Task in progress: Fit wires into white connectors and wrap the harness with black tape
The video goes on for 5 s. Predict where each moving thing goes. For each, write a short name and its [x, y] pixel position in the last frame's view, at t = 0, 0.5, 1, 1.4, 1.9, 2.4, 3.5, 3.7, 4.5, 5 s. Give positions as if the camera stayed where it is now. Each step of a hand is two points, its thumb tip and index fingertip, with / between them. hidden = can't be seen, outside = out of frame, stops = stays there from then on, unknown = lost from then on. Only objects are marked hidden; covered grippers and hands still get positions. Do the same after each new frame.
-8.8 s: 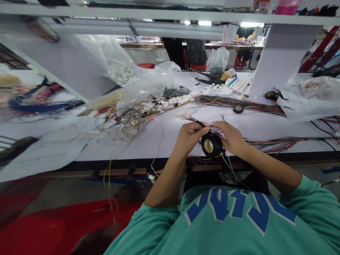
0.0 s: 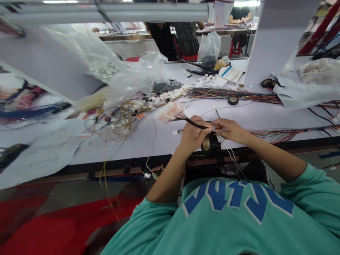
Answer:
large black tape roll: [209, 144] [213, 142] [215, 140] [224, 128] [216, 138] [216, 133] [219, 139] [218, 137] [220, 136] [226, 132]
wire harness with white connectors: [215, 130] [218, 132] [215, 129] [217, 130] [221, 128] [216, 125] [223, 127] [224, 129] [219, 123] [227, 130]
left hand: [213, 127]/[212, 130] [219, 129]/[219, 132] [218, 125]/[215, 133] [219, 130]/[218, 132] [216, 123]/[217, 130] [220, 118]/[219, 125] [219, 117]/[220, 123] [220, 118]/[221, 117] [223, 125]/[221, 127] [228, 126]/[225, 128]
right hand: [214, 132]/[210, 131] [217, 135]/[218, 137] [216, 155]/[210, 157] [224, 134]/[220, 126] [226, 131]/[219, 123] [209, 152]/[208, 151] [223, 128]/[223, 134] [224, 132]/[225, 132] [220, 151]/[215, 149] [230, 127]/[223, 129]

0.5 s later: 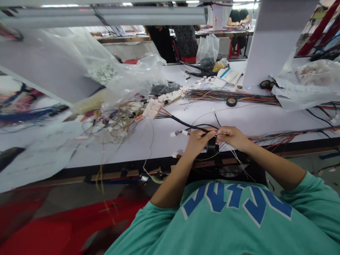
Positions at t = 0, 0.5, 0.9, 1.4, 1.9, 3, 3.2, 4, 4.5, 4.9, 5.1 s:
large black tape roll: [211, 145] [213, 142] [223, 129] [214, 141] [214, 135] [217, 142] [217, 139] [219, 138] [224, 134] [228, 131] [225, 129]
wire harness with white connectors: [216, 134] [213, 132] [215, 132] [219, 130] [214, 127] [222, 129] [222, 131] [217, 125] [226, 132] [224, 133] [223, 132]
left hand: [217, 131]/[217, 134] [216, 128]/[213, 135] [216, 132]/[217, 134] [214, 125]/[215, 132] [218, 120]/[217, 127] [217, 119]/[218, 125] [218, 120]/[219, 119] [221, 127]/[220, 129] [226, 128]/[223, 130] [222, 129]/[222, 131] [220, 128]/[222, 130]
right hand: [215, 138]/[216, 139] [214, 158]/[208, 159] [222, 136]/[218, 128] [224, 133]/[217, 125] [207, 154]/[206, 154] [221, 130]/[221, 135] [222, 134]/[223, 134] [218, 154]/[213, 151] [228, 129]/[222, 130] [227, 130]/[224, 129] [225, 128]/[220, 125]

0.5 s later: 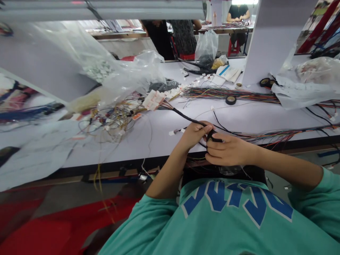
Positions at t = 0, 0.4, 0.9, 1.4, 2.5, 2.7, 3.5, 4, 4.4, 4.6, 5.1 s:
large black tape roll: [212, 141] [222, 128] [213, 139] [213, 134] [216, 140] [216, 138] [218, 137] [223, 132] [227, 129] [224, 128] [214, 132]
wire harness with white connectors: [212, 130] [215, 131] [218, 129] [213, 125] [221, 127] [221, 129] [216, 124] [225, 131] [223, 131] [222, 130] [221, 126]
left hand: [215, 126]/[212, 134] [216, 131]/[216, 132] [213, 123]/[214, 131] [217, 119]/[216, 125] [216, 118]/[217, 124] [217, 118]/[219, 118] [221, 125]/[219, 127] [226, 127]/[222, 129] [222, 127]/[222, 129] [220, 127]/[222, 129] [223, 125]/[222, 126]
right hand: [213, 156]/[207, 158] [221, 134]/[218, 126] [223, 132]/[217, 124] [206, 153]/[205, 152] [220, 128]/[221, 134] [221, 132]/[222, 132] [217, 153]/[212, 150] [228, 128]/[221, 129] [226, 129]/[223, 127] [225, 127]/[219, 123] [219, 122]/[217, 122]

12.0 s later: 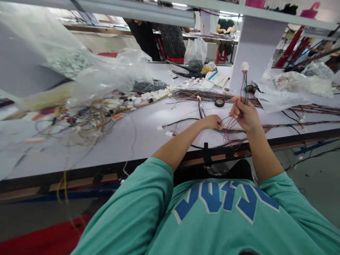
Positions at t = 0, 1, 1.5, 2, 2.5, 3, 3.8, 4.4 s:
large black tape roll: [240, 113] [240, 113] [240, 113] [240, 113] [240, 113] [233, 114] [216, 115] [216, 116]
wire harness with white connectors: [233, 130] [212, 126] [212, 127] [212, 130] [215, 130] [220, 131] [217, 130] [217, 130]
left hand: [221, 129]/[220, 129] [178, 79]/[183, 87] [159, 99]/[163, 103] [180, 86]/[181, 101] [210, 107]/[205, 110] [208, 112]/[206, 112] [208, 118]/[209, 112] [212, 112]/[209, 116]
right hand: [234, 97]/[232, 101] [176, 105]/[185, 109] [203, 125]/[204, 129] [202, 105]/[202, 108] [207, 100]/[208, 102] [222, 99]/[221, 99] [217, 123]/[213, 117] [216, 122]/[214, 113]

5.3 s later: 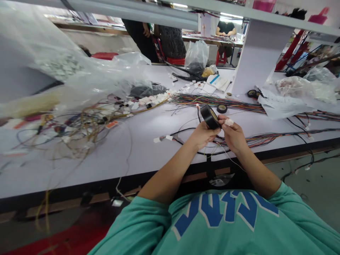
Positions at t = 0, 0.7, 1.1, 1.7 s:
large black tape roll: [210, 117] [216, 121] [207, 120] [221, 121]
left hand: [225, 130]/[219, 127] [218, 128]/[216, 131] [219, 116]/[217, 124] [224, 133]/[217, 127]
right hand: [221, 125]/[216, 122] [218, 127]/[218, 126] [219, 130]/[217, 130] [224, 125]/[230, 126]

